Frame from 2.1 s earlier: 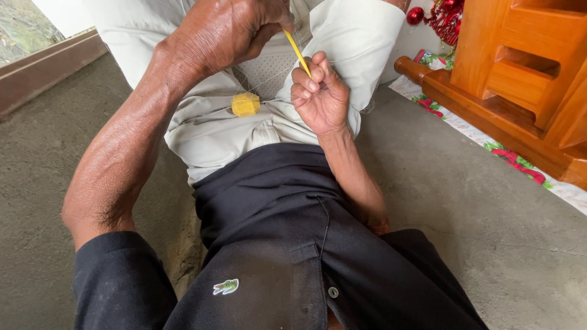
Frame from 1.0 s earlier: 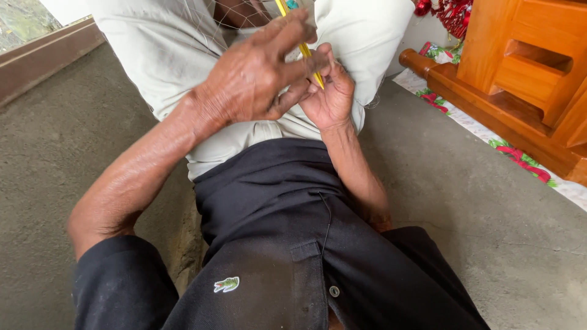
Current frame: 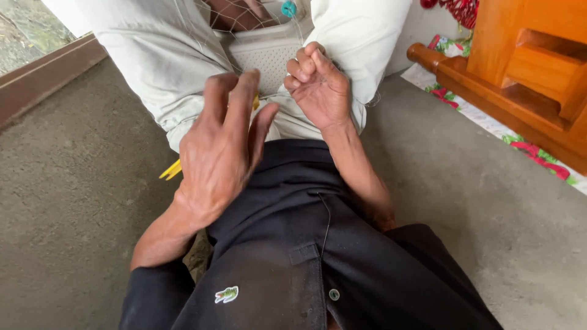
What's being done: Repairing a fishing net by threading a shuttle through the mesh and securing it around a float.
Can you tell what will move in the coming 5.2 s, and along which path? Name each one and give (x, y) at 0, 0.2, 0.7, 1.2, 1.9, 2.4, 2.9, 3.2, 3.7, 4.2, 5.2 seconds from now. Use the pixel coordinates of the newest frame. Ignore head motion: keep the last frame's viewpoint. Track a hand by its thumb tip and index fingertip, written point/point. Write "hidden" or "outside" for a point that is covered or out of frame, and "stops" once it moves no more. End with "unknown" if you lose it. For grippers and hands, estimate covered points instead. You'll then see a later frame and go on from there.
yellow netting shuttle: (209, 142) (224, 137) (240, 157) (254, 189) (278, 169) (201, 87) (269, 234) (242, 207) (217, 56) (286, 72) (317, 133)
clear mesh fishing net with floats: (259, 39) (258, 37) (261, 36) (263, 34) (271, 31) (286, 28) (291, 27) (287, 28) (271, 6) (264, 17) (256, 28)
left hand: (265, 108)/(250, 85) (273, 116)/(268, 108) (287, 145)/(287, 137) (307, 184)/(306, 173) (322, 172)/(328, 158) (253, 49)/(250, 14) (312, 248)/(304, 249) (252, 200)/(257, 212) (278, 54)/(285, 46) (332, 88)/(338, 89) (362, 124)/(365, 113)
right hand: (316, 57)/(309, 49) (320, 51)/(309, 50) (314, 45)/(305, 50) (316, 44)/(308, 50) (313, 52)/(304, 56) (319, 54)/(312, 60) (331, 51)/(323, 57) (332, 50)/(326, 57) (325, 48)/(319, 54) (320, 46)/(315, 53) (319, 56)/(301, 55)

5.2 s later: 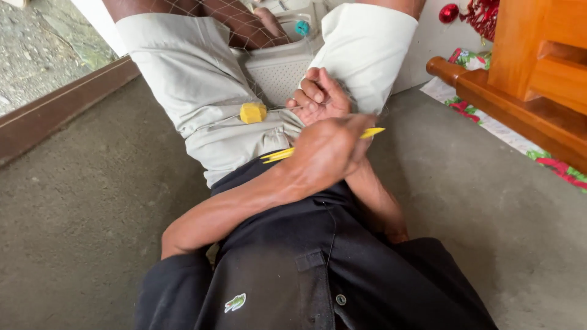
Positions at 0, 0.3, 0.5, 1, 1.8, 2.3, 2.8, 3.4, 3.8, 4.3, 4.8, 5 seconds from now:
yellow netting shuttle: (323, 146) (346, 138) (318, 150) (260, 166) (293, 172) (288, 173) (329, 131) (340, 145) (377, 130) (394, 145) (425, 129) (414, 133)
red-handled scissors: hidden hidden hidden hidden hidden hidden hidden hidden (407, 90) (386, 129) (386, 106) (378, 119)
clear mesh fishing net with floats: (266, 51) (266, 53) (267, 52) (271, 50) (267, 50) (280, 49) (268, 56) stops
left hand: (366, 138)/(370, 128) (385, 133)/(393, 118) (353, 146)/(365, 123) (294, 157)/(304, 140) (329, 177)/(344, 156) (334, 165)/(339, 137) (359, 129)/(373, 105) (358, 147)/(369, 125) (403, 131)/(406, 106) (397, 146)/(401, 104) (388, 128)/(381, 122) (380, 129)/(360, 125)
right hand: (328, 73)/(310, 73) (334, 73)/(313, 67) (325, 80)/(312, 53) (327, 71)/(318, 62) (310, 73)/(309, 77) (318, 94)/(296, 84) (467, 83)/(458, 79) (584, 36)/outside (405, 124)/(390, 84) (394, 133)/(382, 135) (443, 109)/(428, 63) (420, 108)/(400, 91)

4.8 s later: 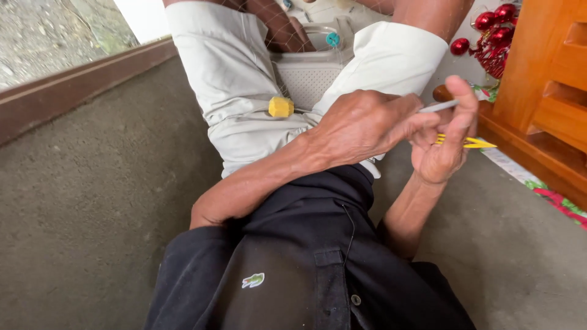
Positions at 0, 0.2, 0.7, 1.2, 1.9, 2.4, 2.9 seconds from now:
yellow netting shuttle: (445, 140) (432, 145) (419, 150) (439, 163) (491, 196) stops
red-handled scissors: (415, 112) (403, 125) (377, 131) (356, 161) (316, 117) (315, 107) (310, 117)
left hand: (423, 127)/(413, 123) (412, 129)/(390, 125) (346, 142)/(358, 132) (332, 185)/(354, 155) (295, 141)/(318, 129) (297, 134)/(318, 117) (288, 142)/(313, 126)
right hand: (466, 122)/(454, 81) (441, 121)/(422, 105) (423, 118)/(399, 125) (435, 137)/(438, 109) outside/(578, 148) outside outside/(584, 153)

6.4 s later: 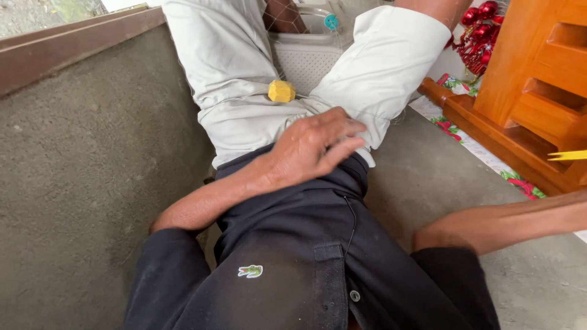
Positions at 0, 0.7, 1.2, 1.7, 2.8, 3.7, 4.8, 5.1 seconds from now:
yellow netting shuttle: (576, 155) (274, 126) (165, 139) (220, 142) (218, 74) (266, 4) (267, 98) (283, 47)
left hand: (361, 145)/(362, 128) (230, 110)/(251, 95) (118, 143)/(120, 108) (257, 141)/(250, 140) (255, 54)/(257, 50) (296, 25)/(307, 8) (282, 77)/(282, 72) (297, 38)/(300, 20)
right hand: (581, 132)/(581, 124) (305, 140)/(304, 156) (304, 139)/(300, 137) (338, 126)/(340, 119) (314, 108)/(316, 109) (306, 114)/(305, 120) (307, 59)/(297, 61) (306, 53)/(299, 55)

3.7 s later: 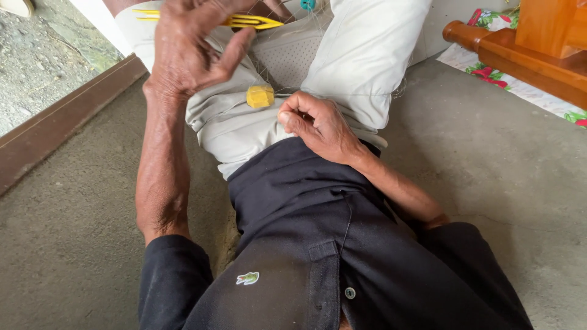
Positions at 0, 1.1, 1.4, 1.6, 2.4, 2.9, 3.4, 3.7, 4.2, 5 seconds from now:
yellow netting shuttle: (209, 18) (240, 110) (234, 58) (250, 48) (242, 92) (239, 76) (238, 29) (305, 71) (210, 117) (260, 149)
clear mesh fishing net with floats: (275, 41) (275, 32) (277, 31) (276, 27) (273, 27) (277, 25) (285, 27) (270, 24) (272, 28) (265, 31)
left hand: (249, 28)/(252, 7) (248, 86)/(249, 79) (247, 44)/(243, 26) (275, 38)/(276, 18) (254, 92)/(255, 77) (248, 64)/(246, 55) (265, 17)/(272, 6) (328, 93)/(336, 89) (246, 92)/(223, 67) (285, 143)/(289, 127)
right hand: (282, 117)/(285, 122) (274, 58)/(265, 62) (271, 51)/(265, 55) (273, 50)/(266, 49) (270, 48)/(257, 48) (272, 47)/(262, 47) (267, 41)/(261, 46) (265, 43)/(276, 54) (260, 40)/(256, 47) (261, 38)/(261, 45)

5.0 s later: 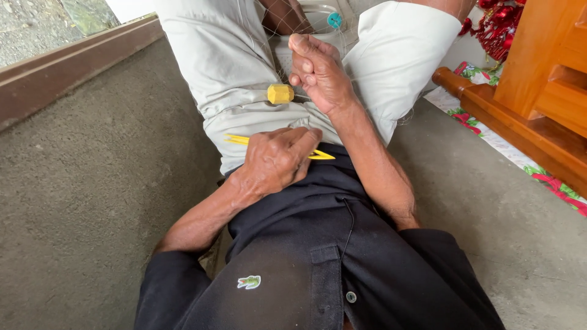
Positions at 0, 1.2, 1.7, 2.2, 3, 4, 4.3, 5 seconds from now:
yellow netting shuttle: (280, 148) (264, 61) (281, 40) (239, 58) (165, 89) (102, 113) (169, 129) (238, 155)
clear mesh fishing net with floats: (293, 35) (312, 29) (307, 67) (310, 44) (313, 39) (302, 47) stops
left hand: (305, 145)/(314, 131) (292, 50)/(295, 33) (320, 14)/(307, 29) outside (188, 77)/(194, 74) (107, 75)/(129, 94) (213, 130)/(194, 132) (292, 149)/(267, 143)
right hand: (297, 40)/(294, 47) (313, 37)/(311, 36) (318, 45)/(312, 37) (340, 82)/(330, 57) (318, 52)/(302, 44) (321, 40)/(297, 43) (290, 44)/(285, 60) (295, 64)/(286, 51)

